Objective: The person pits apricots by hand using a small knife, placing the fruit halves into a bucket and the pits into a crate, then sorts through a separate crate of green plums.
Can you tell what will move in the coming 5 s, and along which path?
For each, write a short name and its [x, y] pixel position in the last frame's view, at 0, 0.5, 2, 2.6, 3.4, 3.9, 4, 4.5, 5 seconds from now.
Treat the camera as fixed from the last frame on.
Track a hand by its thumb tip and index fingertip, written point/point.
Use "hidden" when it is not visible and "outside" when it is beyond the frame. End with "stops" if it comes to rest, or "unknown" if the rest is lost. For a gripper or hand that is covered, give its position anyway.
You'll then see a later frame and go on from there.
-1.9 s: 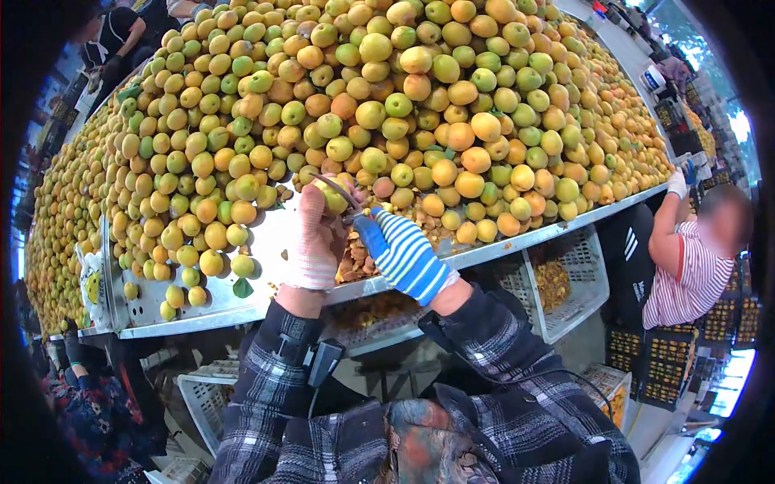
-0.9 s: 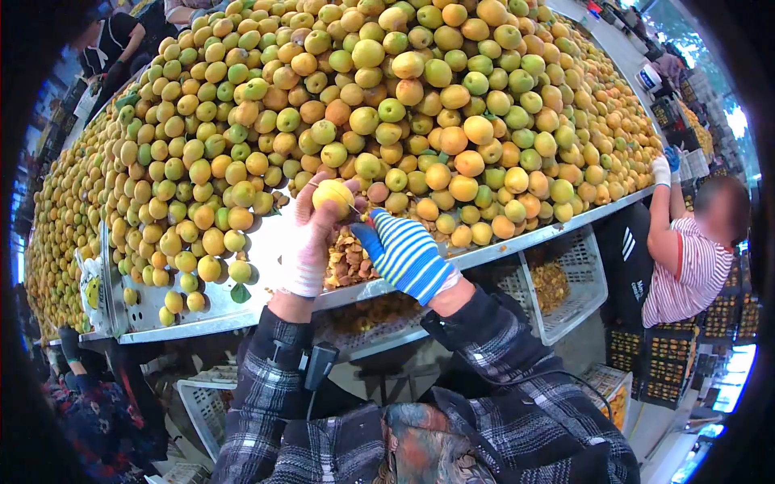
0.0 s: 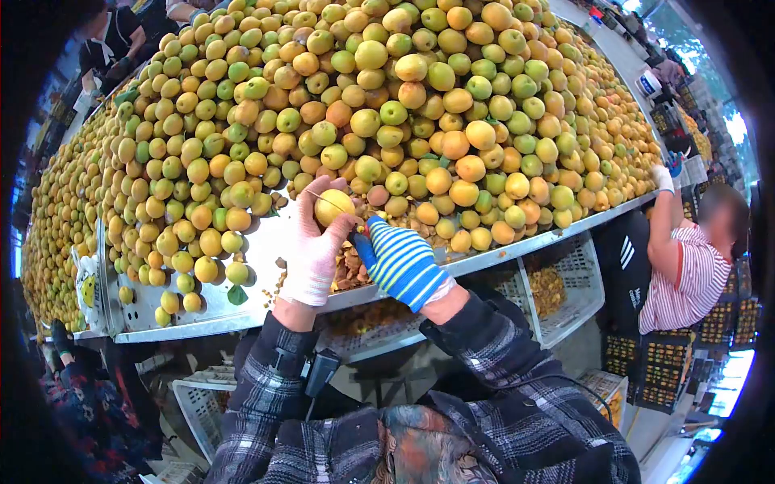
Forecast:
curved knife with red handle: [358, 223] [347, 217] [373, 209] [339, 224] [388, 199] [412, 194] [396, 196] [488, 171] [474, 189]
large yellow-green apricot: [333, 208] [334, 211] [359, 214] [340, 221] [364, 214] [376, 221] [365, 226] [380, 243] [397, 249]
left hand: [352, 212]/[329, 179] [351, 211]/[326, 179] [349, 219]/[361, 220] [314, 215]/[330, 207] [370, 232]/[354, 201] [372, 245]/[371, 215] [374, 231]/[369, 204] [382, 239]/[379, 207] [401, 239]/[396, 213]
right hand: [353, 237]/[371, 234] [347, 251]/[345, 251] [363, 216]/[372, 212] [352, 247]/[368, 236] [370, 200]/[364, 205] [396, 191]/[391, 209] [377, 200]/[384, 214] [469, 151]/[458, 196] [454, 168]/[437, 181]

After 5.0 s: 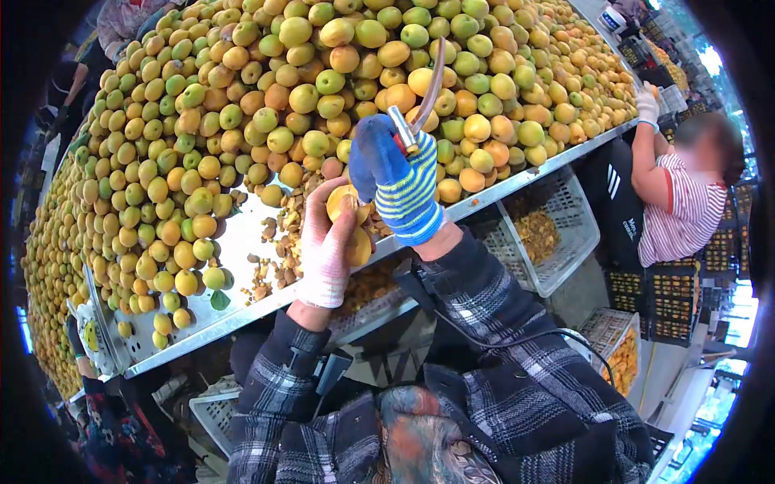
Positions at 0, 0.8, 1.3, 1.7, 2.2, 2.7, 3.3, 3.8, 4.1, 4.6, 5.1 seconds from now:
curved knife with red handle: [409, 136] [428, 116] [429, 125] [454, 100] [324, 195] [342, 176] [341, 168] [338, 178] [341, 174] [327, 181] [330, 168]
large yellow-green apricot: [349, 218] [352, 211] [357, 213] [344, 201] [324, 214] [323, 216] hidden hidden hidden hidden hidden
left hand: [348, 206]/[342, 181] [356, 208]/[346, 177] [363, 211]/[349, 176] [346, 198]/[330, 166] [296, 193]/[312, 166] [307, 204]/[314, 190] [381, 307]/[377, 274] [379, 299]/[382, 274] [345, 253]/[360, 240] [297, 198]/[297, 177] [279, 208]/[295, 170]
right hand: [380, 117]/[368, 136] [391, 105]/[381, 135] [415, 109]/[411, 151] [439, 83]/[426, 136] [321, 207]/[331, 189] [325, 187]/[330, 173] [348, 184]/[355, 162] [360, 178]/[357, 166] [357, 177]/[369, 166] [313, 201]/[324, 177] [337, 177]/[327, 196]

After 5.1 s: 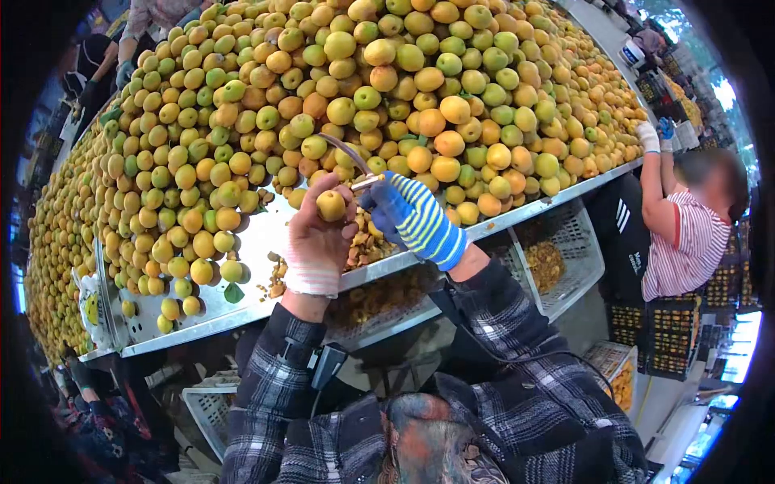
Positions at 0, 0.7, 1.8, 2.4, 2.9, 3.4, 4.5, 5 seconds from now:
curved knife with red handle: [368, 178] [359, 190] [357, 204] [358, 205] [350, 204] [371, 200] [432, 153] [435, 154]
small yellow-orange apricot: [331, 204] [340, 204] [330, 192] [334, 189] [333, 196] [346, 203] [359, 227] [378, 227]
left hand: [315, 209]/[333, 176] [342, 211]/[341, 185] [320, 197]/[323, 167] [325, 185]/[344, 173] [339, 192]/[327, 176] [338, 203]/[347, 186] [326, 193]/[364, 209] [350, 191]/[380, 211]
right hand: [375, 187]/[362, 203] [353, 202]/[358, 209] [354, 221]/[364, 221] [354, 214]/[369, 213] [348, 223]/[350, 218] [352, 220]/[365, 181] [392, 160]/[387, 167] [397, 149]/[395, 159]

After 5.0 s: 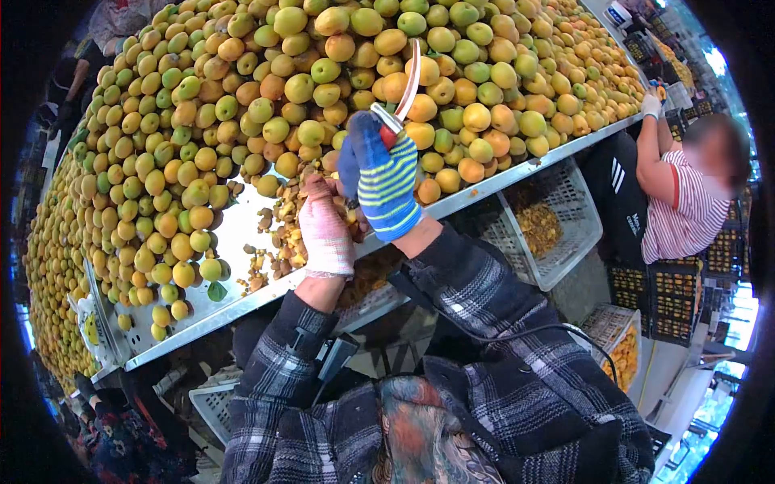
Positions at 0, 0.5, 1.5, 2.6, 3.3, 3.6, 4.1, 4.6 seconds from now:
curved knife with red handle: [395, 121] [423, 96] [385, 119] [315, 179] [323, 172] [324, 172] [325, 172] [323, 189]
small yellow-orange apricot: [343, 208] [328, 198] hidden hidden hidden hidden hidden hidden
pale yellow apricot: hidden hidden [370, 128] [295, 189] [300, 189] [293, 187] [290, 176] [294, 178]
left hand: [307, 173]/[344, 190] [299, 171]/[334, 176] [380, 300]/[371, 274] [269, 185]/[296, 171] [280, 187]/[295, 171] [287, 186]/[289, 172] [268, 180]/[284, 154] [267, 182]/[289, 151]
right hand: [349, 121]/[349, 133] [393, 80]/[393, 119] [365, 139]/[389, 120] [315, 194]/[324, 193] [316, 181]/[320, 195] [311, 188]/[319, 198] [327, 173]/[327, 204] [319, 209]/[333, 208]

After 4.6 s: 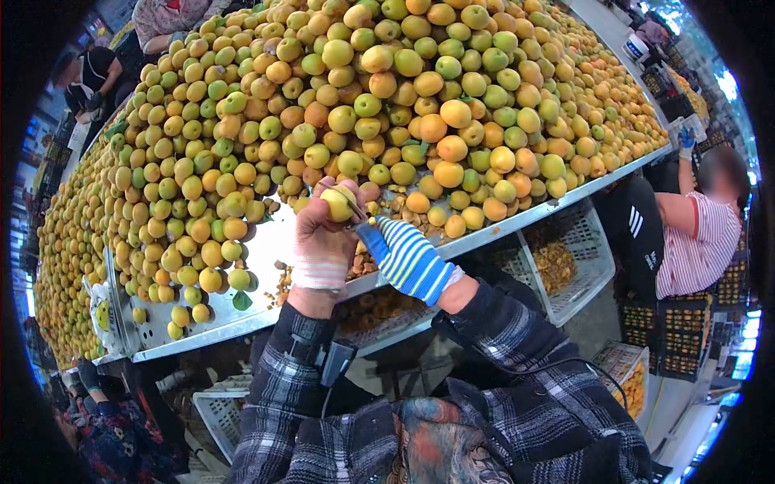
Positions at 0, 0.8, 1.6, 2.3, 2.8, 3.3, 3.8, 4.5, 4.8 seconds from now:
curved knife with red handle: [362, 217] [372, 207] [362, 219] [399, 189] [399, 175] [365, 192] [447, 160] [436, 178] [463, 156]
pale yellow apricot: [338, 203] [348, 195] [342, 201] [319, 202] [359, 214] [339, 202] [355, 225] [390, 233] [390, 229]
left hand: [314, 204]/[334, 178] [352, 199]/[336, 163] [340, 194]/[348, 186] [321, 208]/[317, 183] [348, 220]/[353, 180] [325, 200]/[341, 181] [330, 199]/[362, 208] [370, 204]/[391, 208] [365, 199]/[391, 212]
right hand: [357, 234]/[369, 235] [370, 221]/[385, 219] [361, 232]/[375, 228] [381, 211]/[395, 204] [380, 199]/[377, 198] [354, 215]/[372, 191] [410, 154]/[413, 187] [393, 176]/[397, 184] [437, 140]/[433, 176]

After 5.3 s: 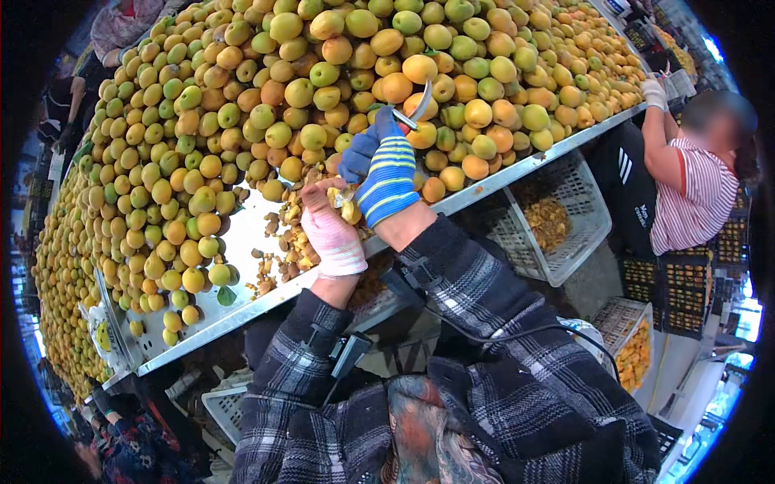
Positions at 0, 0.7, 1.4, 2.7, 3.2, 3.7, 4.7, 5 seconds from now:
curved knife with red handle: [408, 121] [315, 187] [412, 104] [339, 159] [330, 171] [319, 182] [340, 189] [339, 185]
pale yellow apricot: [345, 206] [307, 191] [340, 266] hidden hidden hidden hidden hidden
left hand: [296, 186]/[342, 183] [281, 185]/[310, 175] [344, 250]/[350, 246] [276, 191]/[299, 160] [304, 202]/[300, 163] [306, 199]/[290, 166] [303, 193]/[295, 141] [299, 177]/[316, 154]
right hand: [389, 102]/[384, 142] [314, 213]/[333, 190] [393, 116]/[421, 105] [342, 173]/[338, 181] [322, 184]/[342, 176] [335, 166]/[334, 208] [341, 203]/[355, 192] [339, 197]/[349, 184]

